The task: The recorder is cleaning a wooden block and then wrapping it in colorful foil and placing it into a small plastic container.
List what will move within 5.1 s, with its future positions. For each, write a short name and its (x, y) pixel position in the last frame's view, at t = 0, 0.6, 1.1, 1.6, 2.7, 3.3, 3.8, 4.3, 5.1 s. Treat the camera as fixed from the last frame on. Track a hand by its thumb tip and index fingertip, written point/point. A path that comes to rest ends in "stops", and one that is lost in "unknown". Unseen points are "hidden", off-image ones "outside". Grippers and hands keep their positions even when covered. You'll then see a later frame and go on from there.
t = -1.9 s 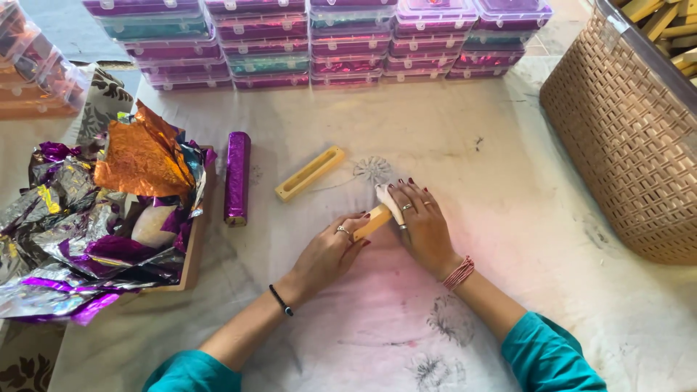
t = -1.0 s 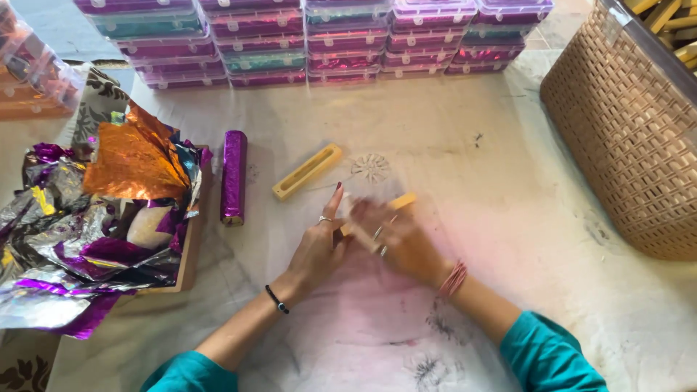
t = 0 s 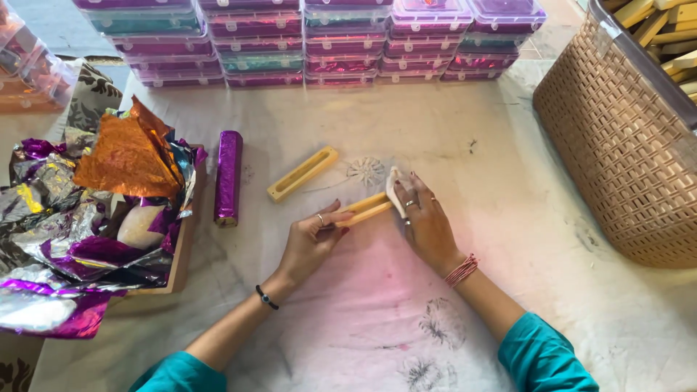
folded white cloth: (395, 193) (394, 205) (387, 208) (382, 214) (383, 187) (381, 194) (372, 199) (366, 204) (385, 191)
left hand: (344, 228)/(350, 214) (361, 244)/(354, 215) (360, 247)/(357, 219) (356, 245)/(354, 219) (346, 229)/(321, 181) (355, 243)/(352, 202) stops
right hand: (411, 218)/(400, 182) (394, 216)/(390, 201) (391, 219)/(386, 211) (388, 231)/(380, 222) (385, 218)/(379, 190) (378, 231)/(372, 205) (378, 234)/(365, 212) (374, 234)/(364, 205) (389, 219)/(382, 192)

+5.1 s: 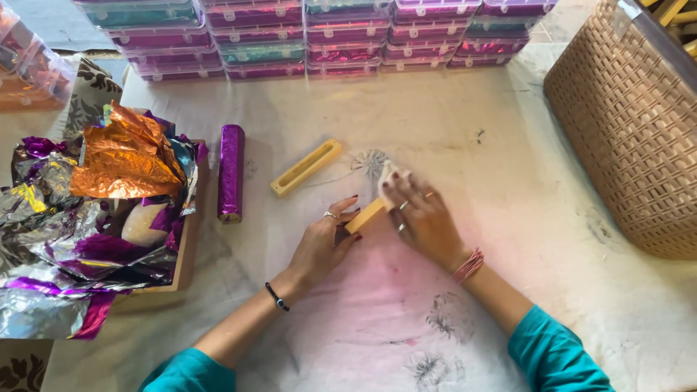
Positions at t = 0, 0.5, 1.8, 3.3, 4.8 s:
grooved wooden block half: (376, 208) (374, 210) (324, 202) (375, 221) (395, 237)
folded white cloth: (388, 185) (384, 184) (377, 217) (360, 235) (414, 206)
left hand: (358, 238)/(353, 197) (358, 237)/(352, 198) (328, 202)/(325, 192) (341, 212)/(367, 233) (392, 278)/(384, 227)
right hand: (392, 213)/(384, 186) (389, 212)/(381, 189) (384, 228)/(386, 218) (367, 258)/(345, 234) (433, 179)/(410, 199)

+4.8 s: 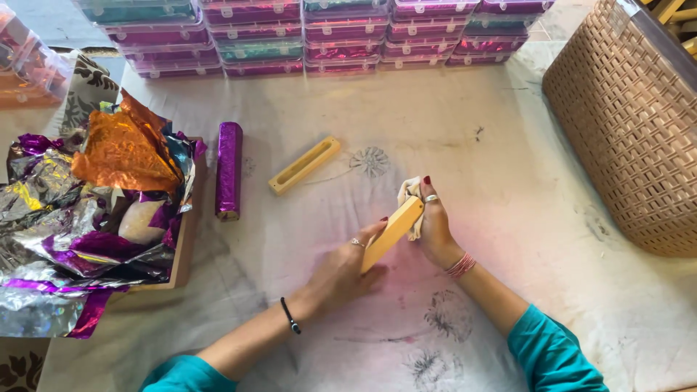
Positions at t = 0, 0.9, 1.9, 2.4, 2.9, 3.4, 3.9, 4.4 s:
grooved wooden block half: (391, 234) (361, 205) (329, 169) (309, 164) (352, 204) stops
grooved wooden block half: (304, 164) (304, 164) (304, 164) (309, 172) (353, 212) stops
folded white cloth: (411, 204) (373, 228) (421, 172) (429, 178) stops
left hand: (388, 275)/(380, 224) (340, 209)/(352, 236) (323, 195)/(308, 175) (299, 184)/(285, 163) (337, 219)/(331, 198) (322, 224)/(321, 196) (320, 215)/(315, 183) (323, 212)/(318, 187)
right hand: (429, 176)/(406, 196) (373, 235)/(377, 222) (426, 187)/(429, 167) (384, 217)/(380, 210) (380, 216)/(391, 176) (380, 219)/(385, 196) (384, 221)/(388, 200) (386, 220)/(389, 198)

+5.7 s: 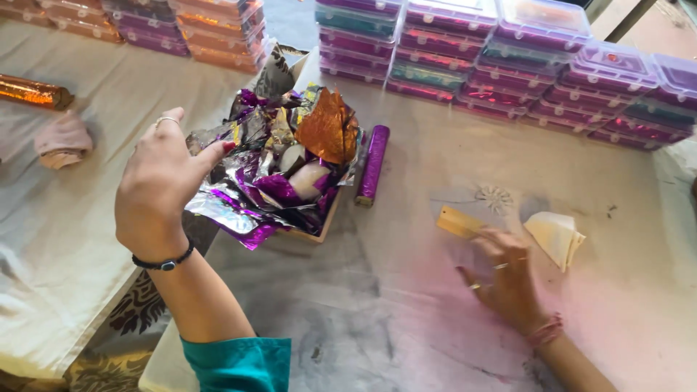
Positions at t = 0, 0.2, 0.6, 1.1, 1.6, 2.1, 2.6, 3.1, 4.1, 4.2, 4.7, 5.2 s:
purple and silver foil sheet: (231, 218) (231, 218) (231, 218) (272, 198) (272, 202) (259, 216) (259, 211) (272, 201) (284, 202) (335, 188) (437, 241) (445, 293)
left hand: (227, 147)/(174, 110) (254, 158)/(222, 106) (289, 155)/(259, 102) (292, 178)/(287, 156) (279, 185)/(283, 178) (273, 195)/(271, 178) (282, 173)/(270, 143) (287, 188)/(293, 168) (277, 182)/(276, 155) (275, 183)/(273, 153) (332, 165)/(326, 136) (477, 334)/(488, 291)
right hand: (459, 266)/(475, 238) (370, 285)/(368, 259) (267, 241)/(264, 236) (306, 194)/(311, 188) (302, 211)/(303, 202) (358, 196)/(356, 186) (285, 242)/(300, 224) (298, 197)/(291, 188) (330, 179)/(328, 172) (418, 146)/(416, 139) (493, 235)/(487, 231) (489, 248)/(489, 239)

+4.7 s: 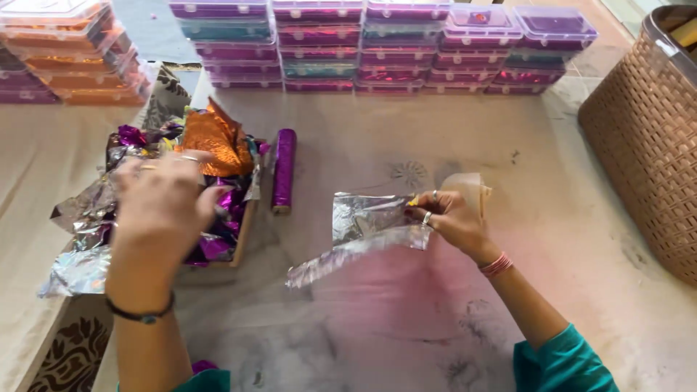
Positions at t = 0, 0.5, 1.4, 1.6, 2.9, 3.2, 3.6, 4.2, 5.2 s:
grooved wooden block half: hidden hidden (430, 178) (430, 173) (408, 237) (409, 242) (405, 242) (400, 239) (402, 234)
grooved wooden block half: hidden hidden (424, 187) (421, 181) (403, 250) (404, 255) (400, 254) (396, 251) (397, 246)
purple and silver foil sheet: (365, 231) (380, 280) (377, 279) (395, 242) (399, 235) (402, 234) (398, 234) (398, 249) (397, 248)
left hand: (221, 191)/(203, 163) (415, 311)/(417, 267) (415, 294)/(407, 242) (428, 262)/(421, 214) (384, 218)/(389, 208) (383, 257)/(385, 226) (367, 253)/(366, 228) (371, 257)/(362, 218) (397, 221)/(394, 188)
right hand: (413, 211)/(408, 209) (412, 224)/(411, 215) (454, 200)/(458, 178) (448, 202)/(453, 178) (431, 259)/(435, 230) (432, 265)/(431, 238) (429, 263)/(430, 238) (433, 256)/(438, 231) (428, 260)/(432, 231)

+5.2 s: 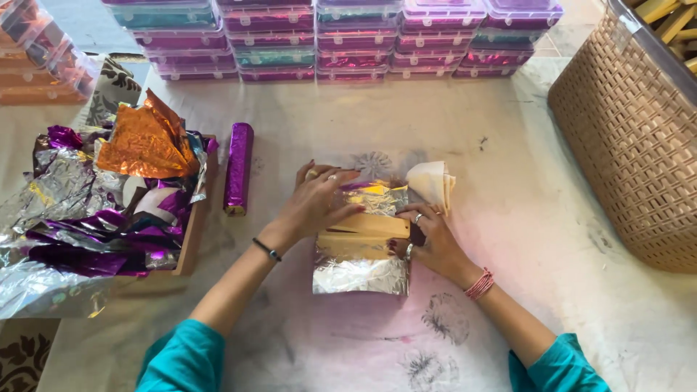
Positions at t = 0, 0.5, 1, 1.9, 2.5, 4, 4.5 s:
grooved wooden block half: (366, 223) (347, 185) (346, 190) (345, 189) (352, 192) (344, 178) (345, 186)
grooved wooden block half: (365, 235) (346, 197) (345, 199) (344, 200) hidden hidden hidden
purple and silver foil sheet: (363, 237) (344, 187) (344, 189) (343, 189) (342, 178) (340, 181) (342, 188)
left hand: (361, 210)/(357, 176) (344, 125)/(340, 123) (323, 207)/(318, 174) (338, 258)/(341, 242) (335, 208)/(336, 196) (314, 191)/(313, 189) (317, 192)/(316, 188)
right hand: (395, 248)/(398, 219) (384, 204)/(380, 180) (382, 208)/(380, 184) (377, 204)/(380, 184) (378, 204)/(377, 184) (376, 187)/(377, 189) (376, 191)/(375, 192)

